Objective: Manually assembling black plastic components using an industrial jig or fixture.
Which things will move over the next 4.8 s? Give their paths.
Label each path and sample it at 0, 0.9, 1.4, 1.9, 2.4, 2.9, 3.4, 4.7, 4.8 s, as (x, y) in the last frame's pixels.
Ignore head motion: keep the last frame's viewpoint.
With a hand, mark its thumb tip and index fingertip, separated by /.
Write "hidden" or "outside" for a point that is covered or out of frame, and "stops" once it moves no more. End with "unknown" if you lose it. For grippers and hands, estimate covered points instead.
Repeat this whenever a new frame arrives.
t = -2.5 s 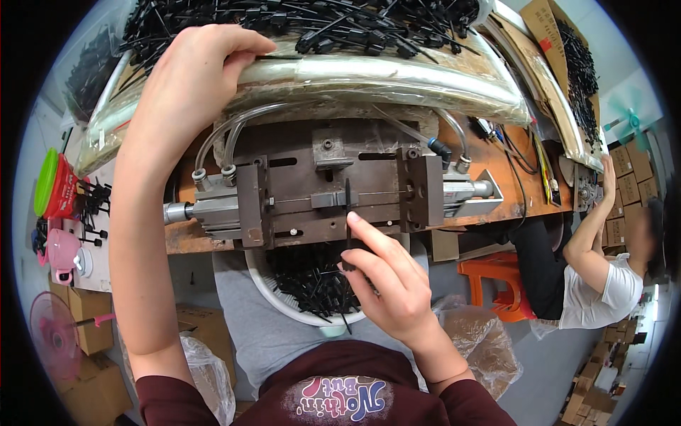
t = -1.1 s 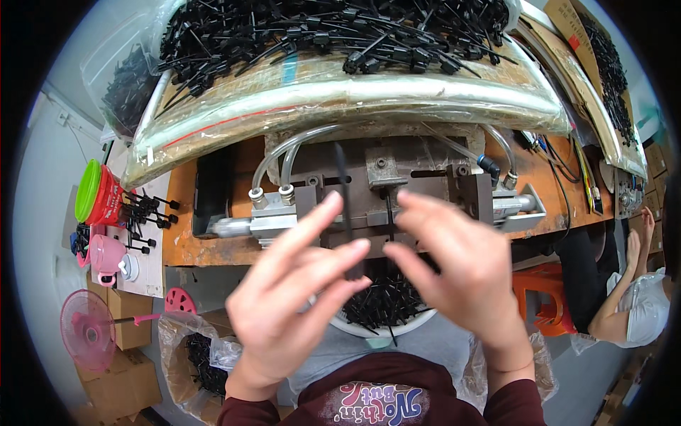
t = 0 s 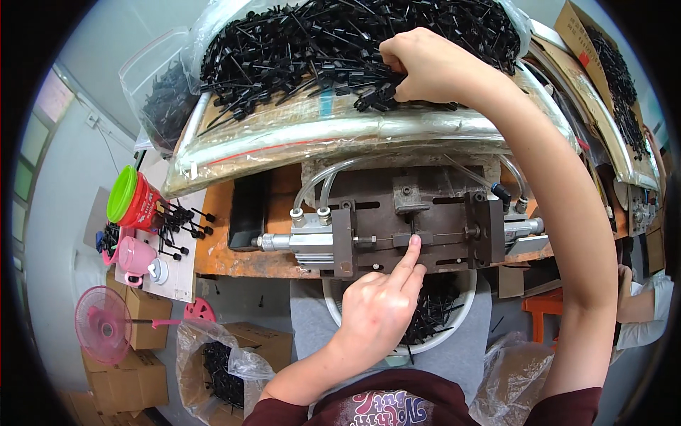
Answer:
bunch of black plastic stems: (392, 81) (422, 9) (447, 10) (497, 213) (515, 292) (535, 271) (525, 280) (514, 287) (513, 290)
left hand: (412, 289)/(416, 275) (417, 363)/(424, 349) (417, 374)/(428, 340) (419, 293)/(396, 214) (431, 308)/(443, 274) (415, 303)/(419, 283) (413, 289)/(415, 271) stops
right hand: (405, 86)/(403, 64) (415, 16)/(422, 6) outside (510, 181)/(487, 188) (543, 249)/(521, 259) (555, 247)/(539, 246) (545, 258)/(529, 259) (518, 274)/(509, 274) (514, 277)/(507, 275)

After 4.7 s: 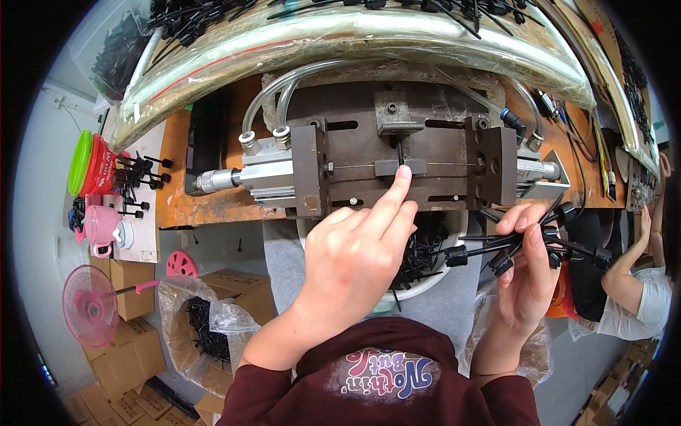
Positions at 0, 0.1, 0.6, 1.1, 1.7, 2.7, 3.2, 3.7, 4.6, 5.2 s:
bunch of black plastic stems: (527, 241) (526, 245) (513, 232) (527, 236) (508, 234) (525, 285) (501, 298) (527, 288) (530, 274) (472, 298)
black plastic stem with cap: (401, 161) (401, 161) (403, 179) hidden hidden hidden hidden hidden hidden hidden
black plastic stem with cap: (485, 250) (485, 255) (485, 250) (402, 166) (402, 183) hidden hidden hidden hidden hidden
black plastic stem with cap: hidden hidden hidden (491, 255) (463, 269) (402, 172) hidden hidden hidden hidden
black plastic stem with cap: hidden hidden hidden hidden hidden hidden (408, 191) (404, 162) hidden hidden
left hand: (405, 233)/(403, 212) (405, 232)/(404, 210) (444, 300)/(464, 274) (404, 235)/(405, 214) (433, 314)/(448, 287) (420, 250)/(421, 214) (407, 266)/(418, 236) (401, 230)/(406, 207) (399, 239)/(409, 218) (436, 289)/(443, 252)
right hand: (534, 226)/(521, 223) (529, 228)/(518, 224) (475, 236)/(473, 237) (527, 220)/(515, 216) (511, 218)/(497, 218) (492, 237)/(499, 221) (490, 226)/(503, 208) (516, 245)/(545, 244) (513, 238)/(538, 237) (460, 256)/(463, 241)

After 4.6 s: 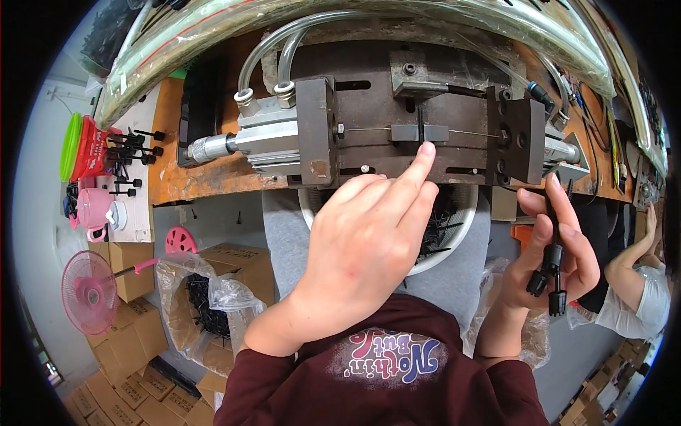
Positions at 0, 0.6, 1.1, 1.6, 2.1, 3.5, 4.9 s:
bunch of black plastic stems: (553, 261) (492, 283) (536, 273) (513, 279) hidden hidden hidden
black plastic stem with cap: (421, 136) (422, 150) hidden hidden hidden hidden hidden
black plastic stem with cap: hidden (484, 232) (421, 135) (422, 140) hidden hidden hidden
black plastic stem with cap: hidden hidden hidden hidden (530, 258) (423, 128) hidden
left hand: (413, 213)/(426, 190) (455, 271)/(468, 231) (417, 208)/(427, 183) (436, 237)/(446, 194) (420, 237)/(437, 201) outside (400, 337)/(438, 300)
right hand: (537, 220)/(564, 223) (479, 236)/(486, 220) (520, 221)/(536, 203) (494, 226)/(510, 210) (498, 224)/(540, 193) (425, 199)/(429, 186) outside

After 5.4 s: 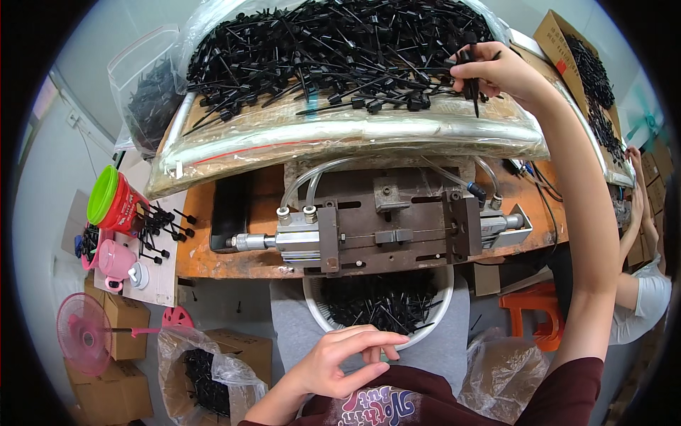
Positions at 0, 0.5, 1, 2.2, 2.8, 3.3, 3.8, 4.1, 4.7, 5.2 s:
bunch of black plastic stems: (469, 77) (439, 268) (442, 278) (474, 282) (466, 289) (462, 289) (501, 281) (486, 305) (467, 301) (484, 302)
black plastic stem with cap: hidden hidden (444, 282) (394, 233) (392, 231) hidden hidden hidden hidden hidden
black plastic stem with cap: hidden hidden hidden hidden hidden (426, 273) (394, 231) (395, 235) hidden hidden
black plastic stem with cap: hidden hidden hidden hidden hidden hidden hidden hidden (395, 247) (394, 233)
left hand: (386, 367)/(406, 337) (405, 297)/(407, 259) (398, 311)/(413, 290) (398, 283)/(398, 266) (395, 283)/(396, 265) (414, 324)/(427, 300) (398, 284)/(399, 266) (409, 295)/(407, 272) (399, 302)/(404, 281) (396, 285)/(399, 267)
right hand: (455, 73)/(452, 70) (425, 289)/(412, 265) (430, 300)/(419, 282) (480, 273)/(467, 274) (469, 279)/(460, 275) (463, 276)/(451, 274) (481, 288)/(510, 256) (459, 297)/(471, 290) (444, 292)/(451, 276) (462, 300)/(476, 288)

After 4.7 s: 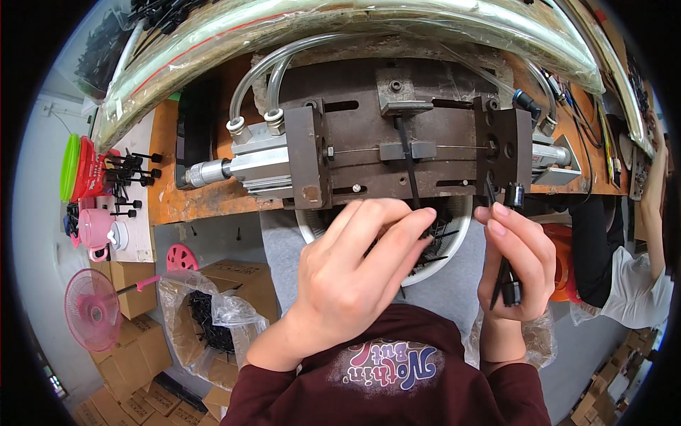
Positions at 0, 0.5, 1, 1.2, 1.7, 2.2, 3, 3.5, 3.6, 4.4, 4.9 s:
bunch of black plastic stems: (507, 261) (533, 273) hidden hidden hidden hidden hidden hidden hidden hidden hidden
black plastic stem with cap: (411, 170) (409, 147) (410, 180) hidden hidden hidden hidden hidden hidden hidden hidden
black plastic stem with cap: hidden hidden (469, 237) (408, 160) (409, 147) hidden hidden hidden hidden hidden hidden
black plastic stem with cap: hidden hidden (501, 266) (539, 242) (500, 233) (467, 220) (459, 259) (456, 257) (454, 257) (452, 256) (402, 153)
left hand: (412, 247)/(422, 221) (409, 221)/(414, 197) (451, 300)/(463, 267) (410, 239)/(415, 212) (413, 225)/(415, 197) (435, 297)/(452, 277) (423, 325)/(437, 308) (424, 320)/(434, 301) (424, 321)/(434, 302) (425, 315)/(436, 294) (406, 227)/(408, 204)
right hand: (475, 240)/(491, 222) (503, 261)/(527, 250) (470, 240)/(488, 232) (515, 223)/(532, 206) (481, 241)/(480, 237) (464, 236)/(456, 230) (496, 208)/(476, 210) (491, 216)/(469, 216) (490, 220)/(469, 218) (475, 224)/(464, 222) (456, 247)/(453, 232)

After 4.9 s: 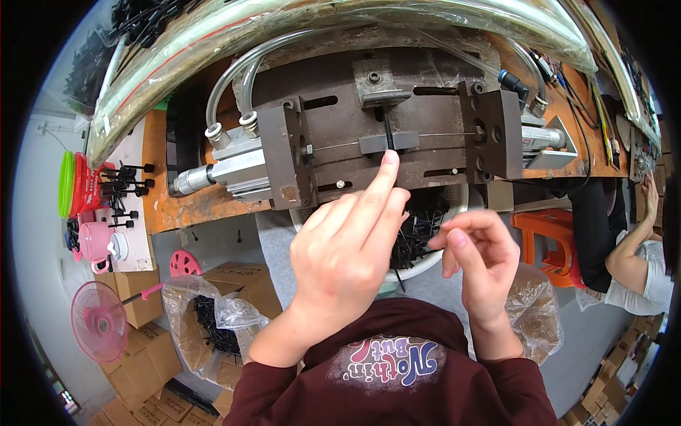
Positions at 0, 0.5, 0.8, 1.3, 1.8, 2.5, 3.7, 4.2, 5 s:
white basket of black parts: (415, 228) (415, 228) (415, 228) (370, 206) (370, 207) (368, 194) (374, 198) (374, 203) (377, 222)
black plastic stem with cap: (389, 145) (390, 126) (388, 146) hidden hidden hidden hidden hidden hidden
left hand: (395, 221)/(395, 196) (394, 210)/(397, 186) (359, 248)/(353, 242) (296, 198)/(274, 179) (300, 217)/(280, 194) (295, 210)/(275, 187) (291, 214)/(274, 191) (290, 217)/(268, 192) (309, 223)/(282, 205)
right hand: (449, 238)/(445, 223) (433, 276)/(436, 269) (427, 288)/(430, 264) (378, 252)/(365, 210) (364, 236)/(369, 186) (388, 288)/(388, 268) (393, 276)/(387, 256) (390, 274)/(383, 252) (400, 275)/(394, 251)

